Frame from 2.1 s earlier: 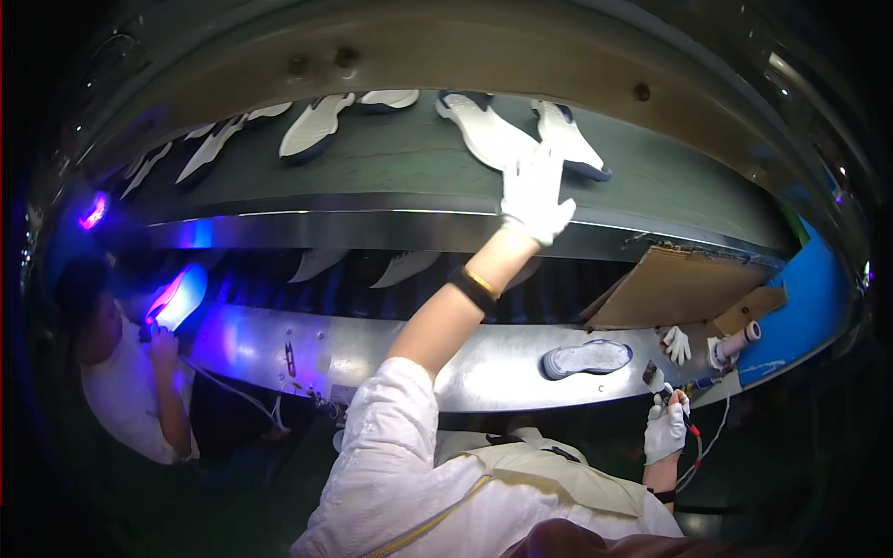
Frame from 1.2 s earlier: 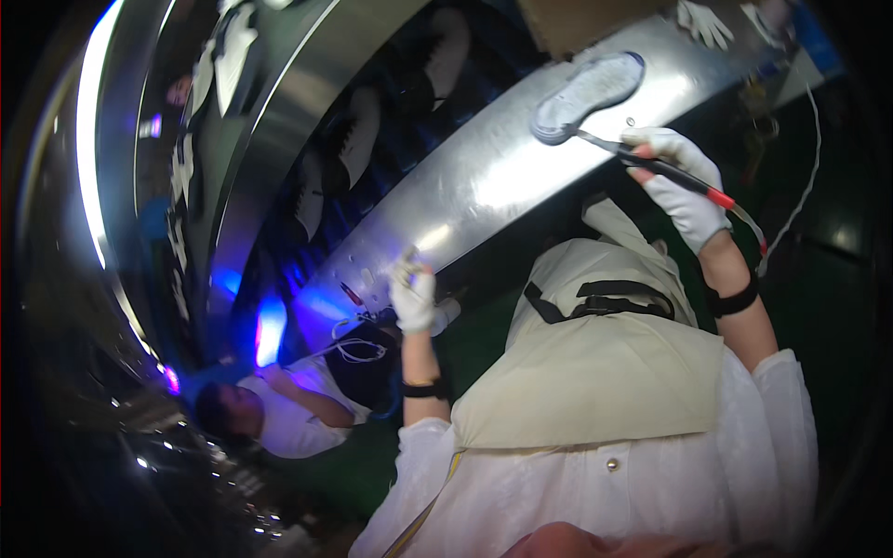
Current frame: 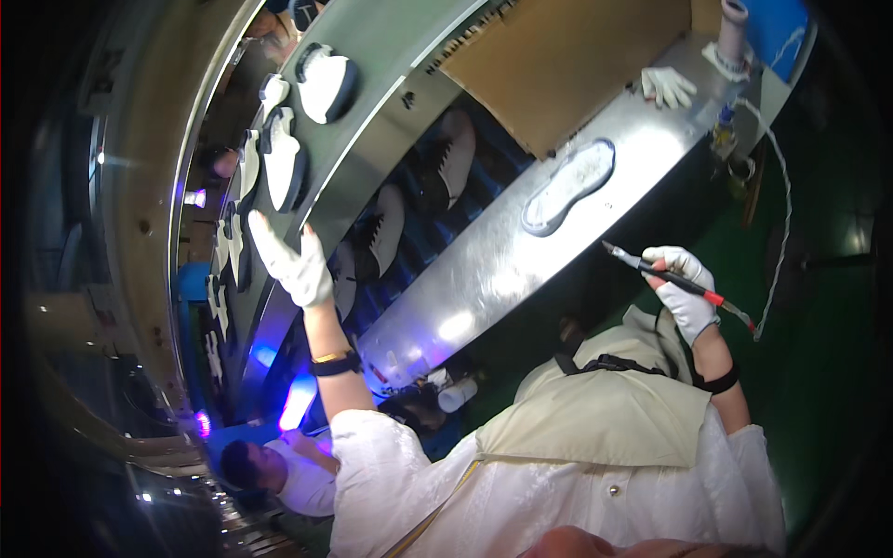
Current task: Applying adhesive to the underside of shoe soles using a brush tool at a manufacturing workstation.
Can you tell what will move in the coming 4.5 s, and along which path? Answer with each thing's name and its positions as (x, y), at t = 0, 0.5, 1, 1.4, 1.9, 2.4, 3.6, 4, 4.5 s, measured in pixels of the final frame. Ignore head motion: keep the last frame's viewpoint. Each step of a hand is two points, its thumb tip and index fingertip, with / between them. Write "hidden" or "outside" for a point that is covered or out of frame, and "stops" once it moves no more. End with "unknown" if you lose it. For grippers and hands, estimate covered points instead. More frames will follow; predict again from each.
white shoe sole with navy trim: (283, 159) (276, 159) (262, 242) (501, 356) (494, 324) (483, 358) (519, 378) (510, 397) (500, 378)
black and red glue brush with hose: (667, 276) (660, 271) (659, 263) (657, 258) (671, 260) (631, 306) (464, 367) (474, 402) (505, 411)
left hand: (307, 228)/(267, 211) (296, 194)/(284, 195) (305, 296)/(270, 263) (555, 256)/(535, 188) (460, 265)/(502, 218) (387, 356)/(434, 282) (419, 390)/(450, 317) (406, 406)/(441, 335) (394, 393)/(424, 318)
right hand: (648, 273)/(654, 265) (634, 274)/(638, 261) (634, 276)/(638, 258) (629, 273)/(634, 254) (644, 273)/(641, 251) (604, 310)/(606, 295) (433, 388)/(422, 354) (449, 403)/(432, 391) (482, 430)/(465, 420)

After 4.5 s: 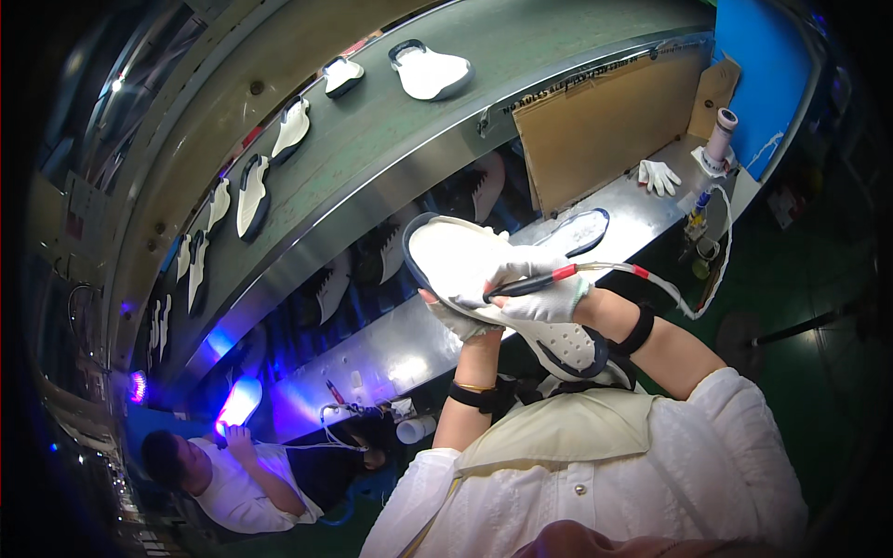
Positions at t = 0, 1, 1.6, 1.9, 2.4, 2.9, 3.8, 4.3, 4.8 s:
white shoe sole with navy trim: (502, 293) (485, 289) (475, 269) (462, 258) (434, 249) (421, 245) (429, 217) (487, 206) (497, 226)
black and red glue brush with hose: (519, 286) (559, 288) (561, 287) (566, 292) (559, 318) (563, 306) (568, 287) (564, 292) (563, 275)
left hand: (415, 292)/(450, 245) (408, 290)/(455, 249) (456, 294)/(494, 266) (443, 283)/(490, 240) (411, 290)/(459, 228) (399, 289)/(447, 217) (412, 264)/(467, 201) (465, 225)/(507, 215) (480, 223)/(499, 219)
right hand: (497, 307)/(488, 292) (539, 302)/(536, 293) (534, 299)/(534, 292) (538, 304)/(537, 298) (534, 329)/(536, 321) (532, 322)/(532, 314) (549, 304)/(548, 296) (547, 319)/(545, 308) (550, 295)/(546, 290)

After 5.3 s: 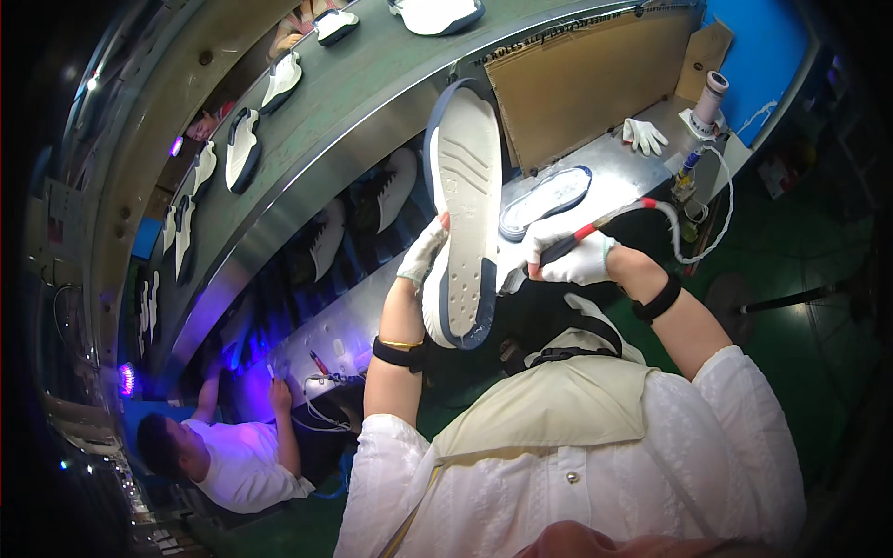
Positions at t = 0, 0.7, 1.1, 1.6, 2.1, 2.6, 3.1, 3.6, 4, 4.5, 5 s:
white shoe sole with navy trim: (463, 213) (404, 279) (437, 274) (486, 256) (503, 264) (501, 268) (499, 268) (487, 268) (492, 266) (492, 271) (489, 275)
black and red glue brush with hose: (553, 252) (558, 231) (545, 222) (505, 193) (519, 211) (538, 228) (521, 255) (528, 293) (510, 207) (488, 163) (529, 221)
left hand: (442, 212)/(464, 204) (347, 286)/(393, 245) (386, 264)/(437, 233) (439, 258)/(464, 219) (428, 251)/(472, 216) (429, 250)/(467, 222) (420, 250)/(462, 219) (414, 252)/(455, 216) (422, 247)/(464, 222) (425, 250)/(461, 221) (418, 262)/(451, 227)
right hand: (540, 275)/(533, 271) (539, 244)/(539, 226) (526, 231)/(524, 217) (477, 195)/(479, 180) (489, 214)/(491, 202) (514, 242)/(512, 229) (497, 268)/(497, 257) (513, 300)/(511, 293) (531, 194)/(511, 192) (486, 152)/(469, 151) (506, 231)/(503, 218)

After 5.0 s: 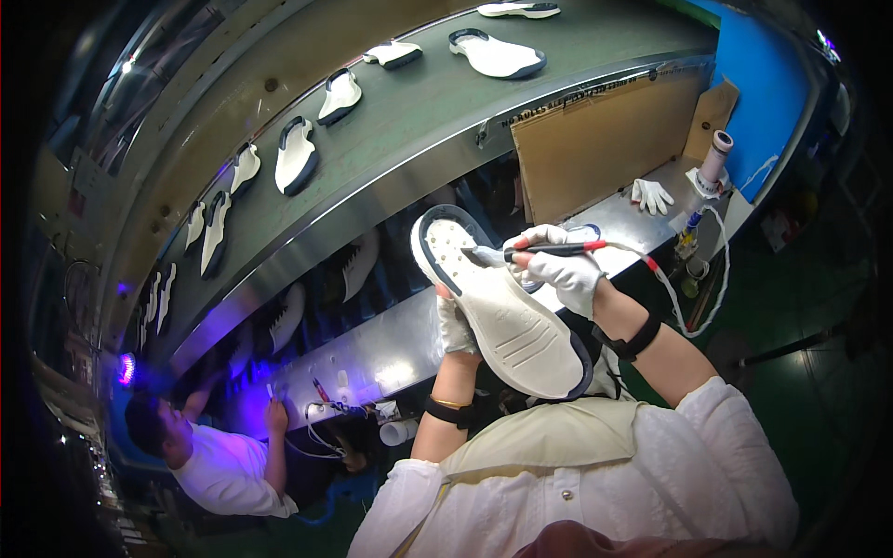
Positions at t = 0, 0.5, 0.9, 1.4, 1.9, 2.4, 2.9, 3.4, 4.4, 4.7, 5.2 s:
white shoe sole with navy trim: (500, 304) (502, 306) (501, 311) (510, 308) (491, 306) (492, 312) (487, 305) (493, 312) (509, 315) (532, 305) (510, 278)
black and red glue brush with hose: (539, 251) (532, 273) (535, 298) (504, 241) (534, 259) (536, 302) (532, 341) (545, 350) (576, 344) (589, 343) (560, 370)
left hand: (437, 284)/(468, 259) (431, 287)/(469, 261) (428, 289)/(462, 260) (448, 288)/(471, 261) (426, 272)/(465, 253) (441, 311)/(469, 285) (445, 306)/(473, 279) (449, 308)/(478, 283) (459, 322)/(495, 294) (487, 346)/(523, 315) (470, 322)/(502, 283)
right hand: (518, 259)/(516, 248) (499, 285)/(499, 272) (512, 313)/(511, 306) (488, 245)/(486, 235) (508, 271)/(509, 261) (507, 309)/(508, 301) (515, 342)/(517, 338) (522, 360)/(521, 354) (555, 356)/(556, 348) (567, 343)/(569, 336) (540, 363)/(541, 354)

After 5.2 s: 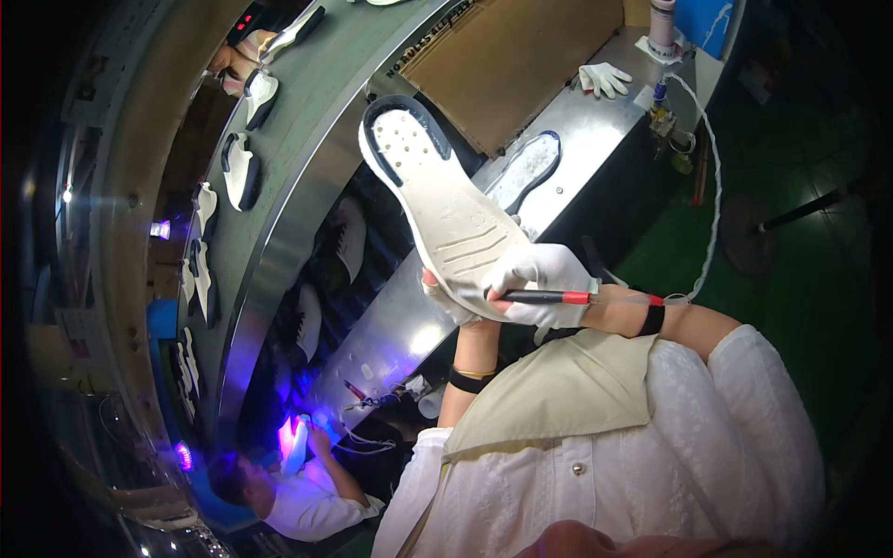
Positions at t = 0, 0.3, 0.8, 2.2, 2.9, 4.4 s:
white shoe sole with navy trim: (451, 212) (435, 211) (414, 198) (480, 181) (502, 204) (471, 234)
black and red glue brush with hose: (527, 296) (534, 265) (540, 268) (543, 287) (555, 261) (569, 195)
left hand: (419, 272)/(449, 220) (394, 284)/(432, 218) (384, 275)/(422, 196) (392, 238)/(447, 201) (440, 208)/(473, 197) (412, 274)/(439, 254)
right hand: (503, 294)/(499, 285) (512, 273)/(509, 264) (505, 294)/(509, 284) (532, 320)/(526, 309) (541, 281)/(540, 276) (545, 214)/(539, 208)

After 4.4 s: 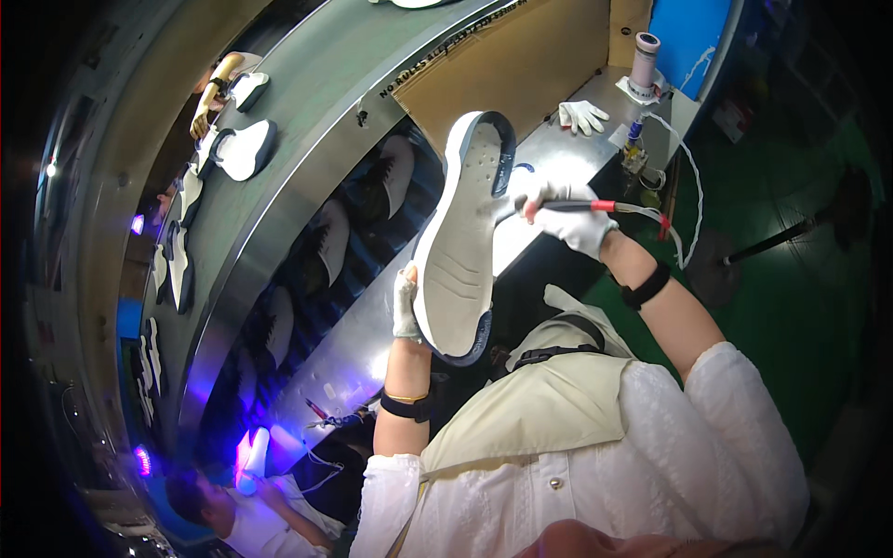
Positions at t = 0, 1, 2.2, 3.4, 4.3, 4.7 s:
white shoe sole with navy trim: (463, 237) (414, 280) (409, 269) (363, 262) (347, 236) (289, 81)
black and red glue brush with hose: (555, 205) (521, 235) (441, 249) (478, 314) (443, 265) (570, 206)
left hand: (406, 269)/(431, 254) (388, 316)/(414, 283) (381, 333)/(412, 281) (338, 316)/(386, 251) (335, 285)/(356, 248) (308, 89)/(277, 78)
right hand: (533, 221)/(529, 214) (498, 245)/(503, 241) (416, 253)/(415, 246) (459, 344)/(452, 338) (429, 279)/(425, 276) (544, 213)/(556, 204)

